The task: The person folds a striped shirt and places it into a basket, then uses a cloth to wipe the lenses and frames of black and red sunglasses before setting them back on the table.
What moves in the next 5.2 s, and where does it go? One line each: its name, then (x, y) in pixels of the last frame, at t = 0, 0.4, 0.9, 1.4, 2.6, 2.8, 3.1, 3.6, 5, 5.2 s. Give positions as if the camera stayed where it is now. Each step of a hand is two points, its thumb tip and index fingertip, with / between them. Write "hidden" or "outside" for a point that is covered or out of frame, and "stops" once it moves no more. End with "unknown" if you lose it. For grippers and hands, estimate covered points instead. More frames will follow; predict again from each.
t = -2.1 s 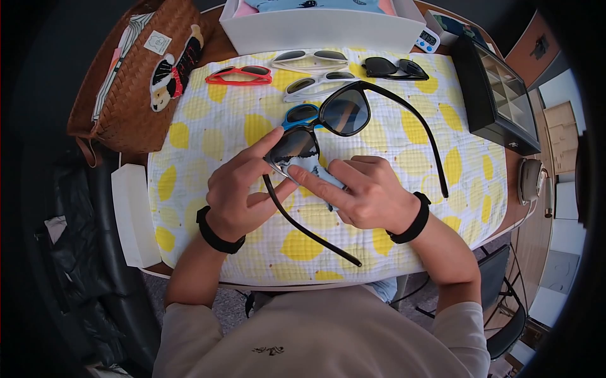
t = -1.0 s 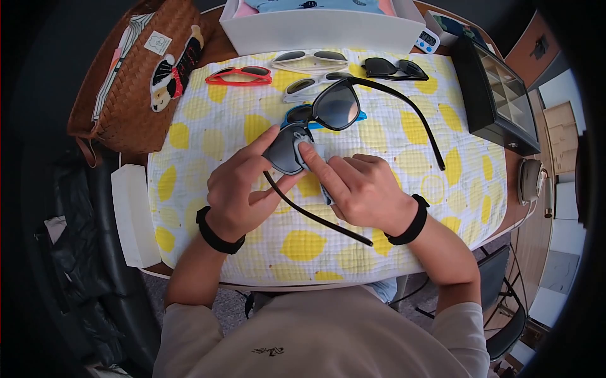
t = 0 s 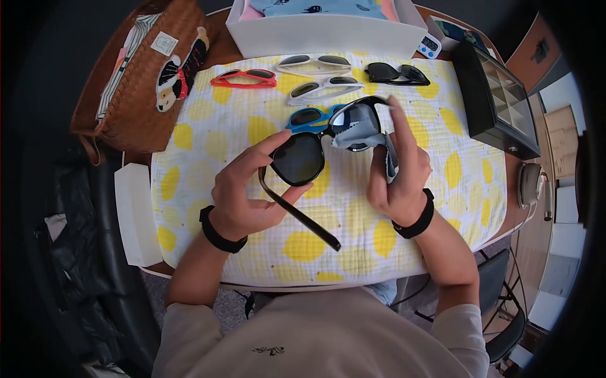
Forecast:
large round black sunglasses: (324, 134) (322, 133) (320, 130) (321, 132) (319, 137) (320, 142) (324, 151) (330, 155) (318, 155) (337, 165)
light blue cleaning cloth: (369, 145) (365, 146) (386, 179) (373, 173) (382, 163) (389, 170) (390, 170) (401, 149) (359, 182) (360, 180)
left hand: (301, 185)/(271, 152) (307, 184)/(271, 154) (305, 182)/(269, 148) (306, 185)/(274, 149) (298, 185)/(284, 138) (302, 191)/(282, 146) (309, 194)/(282, 147) (306, 200)/(286, 148) (301, 202)/(291, 147) (310, 212)/(300, 150)
right hand: (381, 155)/(394, 93) (372, 172)/(356, 124) (368, 161)/(370, 138) (370, 162)/(357, 104) (365, 152)/(385, 92) (376, 150)/(385, 100) (360, 145)/(367, 112) (380, 125)/(379, 123) (335, 170)/(337, 122) (340, 169)/(341, 128)

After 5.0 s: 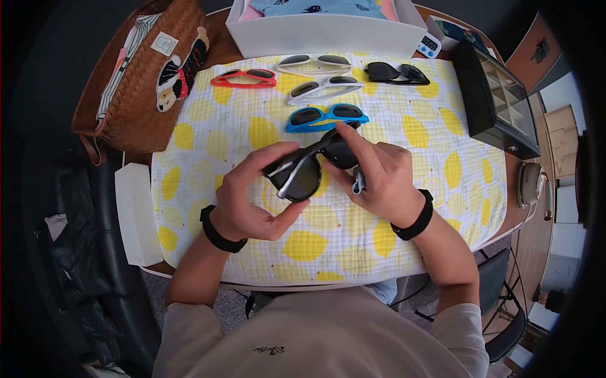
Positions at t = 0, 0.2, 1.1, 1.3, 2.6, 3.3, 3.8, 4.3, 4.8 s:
large round black sunglasses: (317, 154) (337, 165) (332, 162) (331, 160) (327, 152) (320, 130) stops
light blue cleaning cloth: (359, 181) (359, 180) (354, 196) (355, 194) (367, 177) (366, 169) (370, 170) (372, 170) (411, 124)
left hand: (300, 201)/(291, 147) (310, 212)/(299, 149) (313, 200)/(313, 156) (323, 208)/(313, 156) (318, 190)/(305, 139) (299, 169)/(276, 125) (301, 176)/(282, 131) stops
right hand: (334, 169)/(336, 122) (340, 168)/(340, 128) (330, 179)/(331, 173) (330, 176)/(331, 171) (352, 151)/(340, 161) (355, 137)/(340, 137) (354, 140)/(345, 148) (357, 139)/(345, 143) (397, 129)/(411, 108)

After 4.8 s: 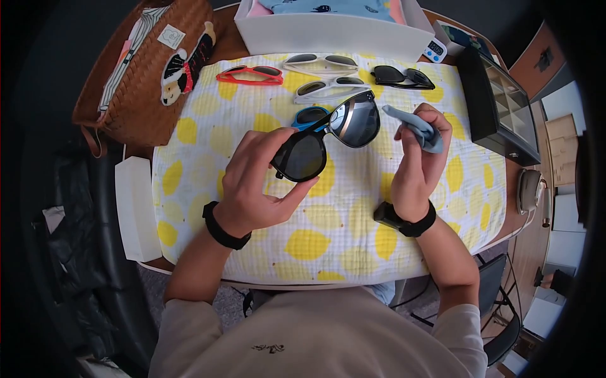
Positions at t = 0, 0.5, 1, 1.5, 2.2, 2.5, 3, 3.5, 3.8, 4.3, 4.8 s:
large round black sunglasses: (327, 130) (331, 135) (325, 131) (324, 129) (319, 127) (316, 126) (322, 130) (327, 139) (331, 145) (339, 154) (336, 149)
light blue cleaning cloth: (418, 128) (365, 132) (297, 170) (303, 155) (306, 159) (306, 173) (342, 158) (350, 157) (346, 165) (382, 141) (348, 144)
left hand: (308, 174)/(293, 129) (309, 178)/(301, 136) (301, 175)/(300, 136) (308, 175)/(297, 132) (305, 175)/(292, 130) (295, 172)/(287, 127) (305, 177)/(288, 133) (310, 181)/(296, 137) (311, 185)/(300, 140) (315, 191)/(312, 150) (314, 187)/(308, 144)
right hand: (404, 132)/(418, 112) (366, 147)/(363, 112) (325, 196)/(316, 179) (335, 189)/(323, 160) (336, 187)/(323, 160) (337, 188)/(326, 170) (359, 175)/(354, 161) (359, 154)/(372, 142) (352, 149)/(388, 121) (397, 117)/(415, 113) (365, 148)/(373, 142)

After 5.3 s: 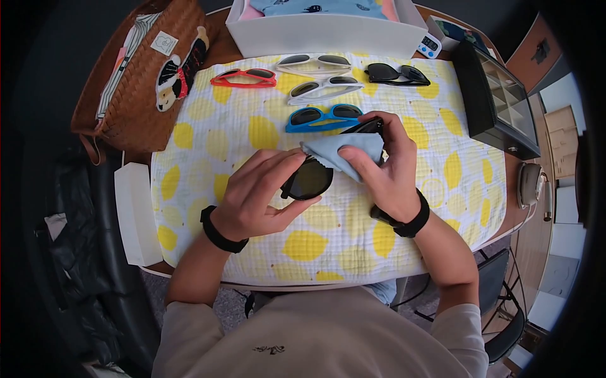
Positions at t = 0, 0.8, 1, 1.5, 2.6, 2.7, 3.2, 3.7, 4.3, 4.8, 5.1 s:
large round black sunglasses: (332, 156) (335, 154) (336, 153) (333, 172) (350, 142) (381, 110) (397, 102) (398, 98) stops
red sunglasses: (242, 77) (242, 77) (242, 77) (242, 77) (242, 77) (242, 77) (242, 77) (242, 77) (246, 86) (256, 114) (316, 139)
light blue cleaning cloth: (347, 151) (351, 153) (364, 144) (361, 197) hidden hidden hidden hidden hidden hidden hidden
left hand: (310, 194)/(303, 154) (310, 192)/(303, 149) (308, 187)/(302, 148) (306, 188)/(303, 143) (298, 174)/(305, 136) (297, 172)/(304, 136) (295, 170)/(299, 148) (245, 130)/(242, 103) (236, 98)/(234, 90) (243, 127)/(243, 117) (292, 154)/(299, 137)
right hand: (337, 151)/(363, 117) (353, 139)/(367, 127) (359, 140)/(370, 121) (380, 200)/(339, 150) (375, 155)/(368, 146) (402, 125)/(400, 120) (407, 119)/(410, 114) (412, 117)/(418, 106) (407, 119)/(416, 117) (405, 120)/(414, 118) (386, 140)/(403, 132)

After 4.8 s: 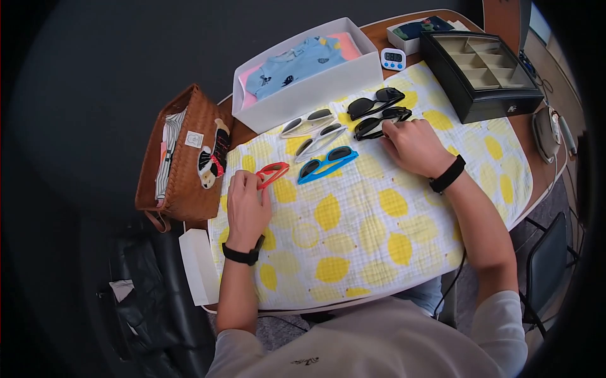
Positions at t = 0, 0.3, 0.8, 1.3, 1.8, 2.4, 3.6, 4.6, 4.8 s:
red sunglasses: (266, 178) (306, 184) (328, 197) (313, 185) (325, 186) (322, 175) (305, 167) stops
light blue cleaning cloth: hidden hidden hidden hidden hidden (372, 166) (375, 204) (371, 169) (361, 194)
left hand: (263, 189)/(260, 182) (298, 199)/(298, 186) (311, 206)/(313, 193) (267, 198)/(267, 191) (318, 218)/(298, 207) (317, 213)/(299, 202) (306, 203)/(284, 198) (309, 208)/(290, 196) (311, 208)/(287, 202)
right hand: (385, 141)/(392, 135) (361, 166)/(374, 154) (344, 202)/(345, 187) (352, 176)/(351, 166) (359, 164)/(359, 154) (357, 166)/(369, 151) (365, 195)/(377, 190) (366, 153)/(375, 146) (353, 181)/(349, 171)

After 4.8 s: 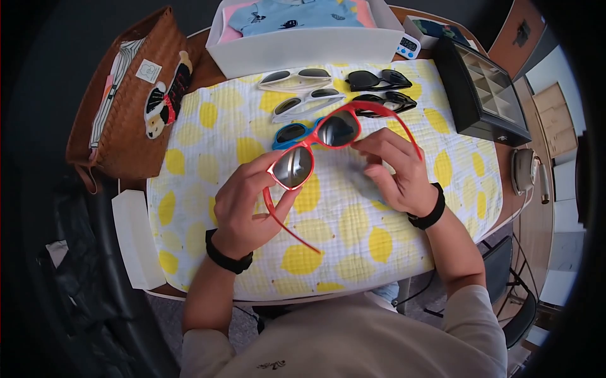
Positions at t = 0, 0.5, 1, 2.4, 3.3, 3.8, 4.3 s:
red sunglasses: (312, 140) (302, 133) (303, 133) (306, 135) (320, 149) (322, 151) (324, 153)
light blue cleaning cloth: (367, 182) (334, 187) (329, 189) (343, 182) (349, 147) (343, 137) (346, 136)
left hand: (297, 187)/(276, 178) (290, 184)/(266, 172) (292, 184)/(270, 172) (293, 184)/(272, 170) (302, 195)/(287, 188) (305, 199)/(290, 187) (307, 204)/(281, 193)
right hand: (361, 165)/(358, 151) (357, 190)/(359, 179) (352, 197)/(349, 188) (360, 166)/(355, 159) (380, 134)/(361, 122) (349, 164)/(342, 154) (352, 171)/(341, 152)

